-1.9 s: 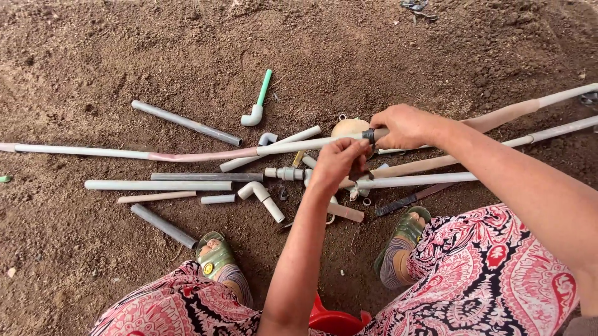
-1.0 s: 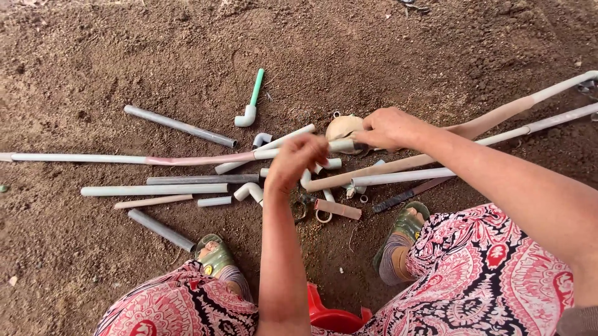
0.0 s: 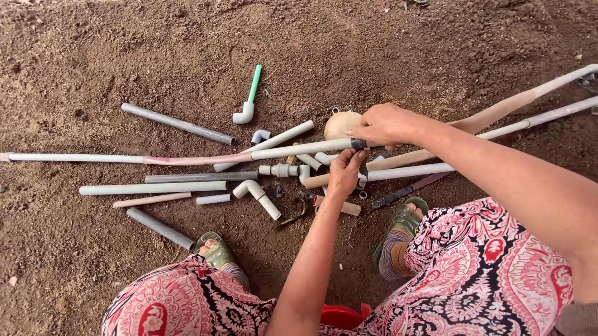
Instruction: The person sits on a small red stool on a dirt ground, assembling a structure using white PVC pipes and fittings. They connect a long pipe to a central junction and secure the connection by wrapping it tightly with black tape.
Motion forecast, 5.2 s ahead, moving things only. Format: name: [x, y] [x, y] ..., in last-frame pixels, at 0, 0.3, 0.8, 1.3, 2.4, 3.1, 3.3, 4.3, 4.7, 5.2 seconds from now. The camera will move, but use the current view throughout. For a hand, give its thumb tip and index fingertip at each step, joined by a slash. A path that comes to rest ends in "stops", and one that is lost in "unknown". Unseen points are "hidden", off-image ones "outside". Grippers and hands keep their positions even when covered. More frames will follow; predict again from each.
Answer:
left hand: [366, 149]/[369, 154] [362, 161]/[360, 170] [371, 170]/[358, 179] [349, 162]/[331, 149] [344, 145]/[343, 146] [346, 148]/[339, 140] [339, 142]/[340, 148] [358, 154]/[343, 148] [354, 137]/[358, 129] [371, 140]/[372, 138]
right hand: [353, 137]/[365, 144] [368, 154]/[376, 142] [374, 159]/[379, 145] [368, 150]/[369, 135] [369, 154]/[364, 141] [367, 151]/[359, 137] [370, 154]/[364, 141] [373, 158]/[367, 146] [372, 159]/[367, 147] [376, 157]/[373, 149]

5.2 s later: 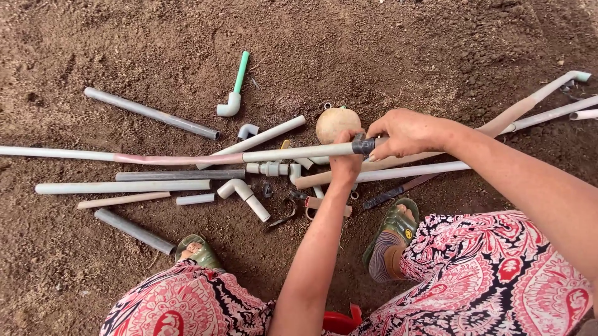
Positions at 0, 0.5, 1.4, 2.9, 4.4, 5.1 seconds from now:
long joined white and pink PVC pipe: [298, 152] [301, 132] [296, 155] [298, 163] [298, 133] [293, 146]
black tape strip: [361, 145] [358, 132] [351, 142] [360, 159] [357, 125] [352, 137]
left hand: [362, 135]/[364, 134] [361, 158]/[363, 161] [346, 124]/[352, 132] [370, 160]/[366, 150] [360, 150]/[361, 157] [342, 132]/[347, 138]
right hand: [371, 157]/[367, 148] [372, 144]/[366, 129] [348, 151]/[364, 153] [356, 151]/[367, 161] [371, 132]/[372, 122] [348, 151]/[355, 140]

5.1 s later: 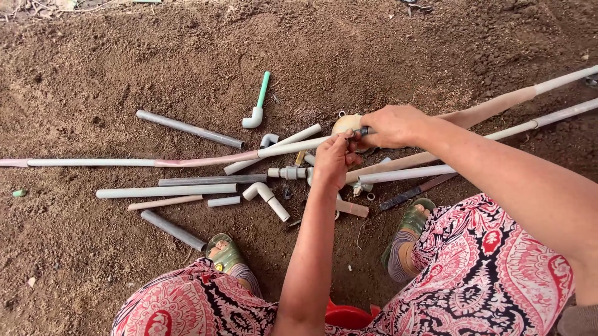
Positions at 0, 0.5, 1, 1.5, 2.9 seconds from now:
long joined white and pink PVC pipe: [306, 145] [307, 149] [306, 153] [305, 155] [301, 158]
black tape strip: [361, 133] [358, 138] [363, 148] [361, 152] [336, 156]
left hand: [351, 129]/[357, 136] [358, 153]/[360, 163] [361, 156]/[347, 131] [363, 146]/[360, 143] [327, 149]/[329, 163]
right hand: [357, 147]/[364, 137] [355, 138]/[367, 141] [360, 141]/[372, 151] [350, 146]/[364, 156] [348, 155]/[353, 155]

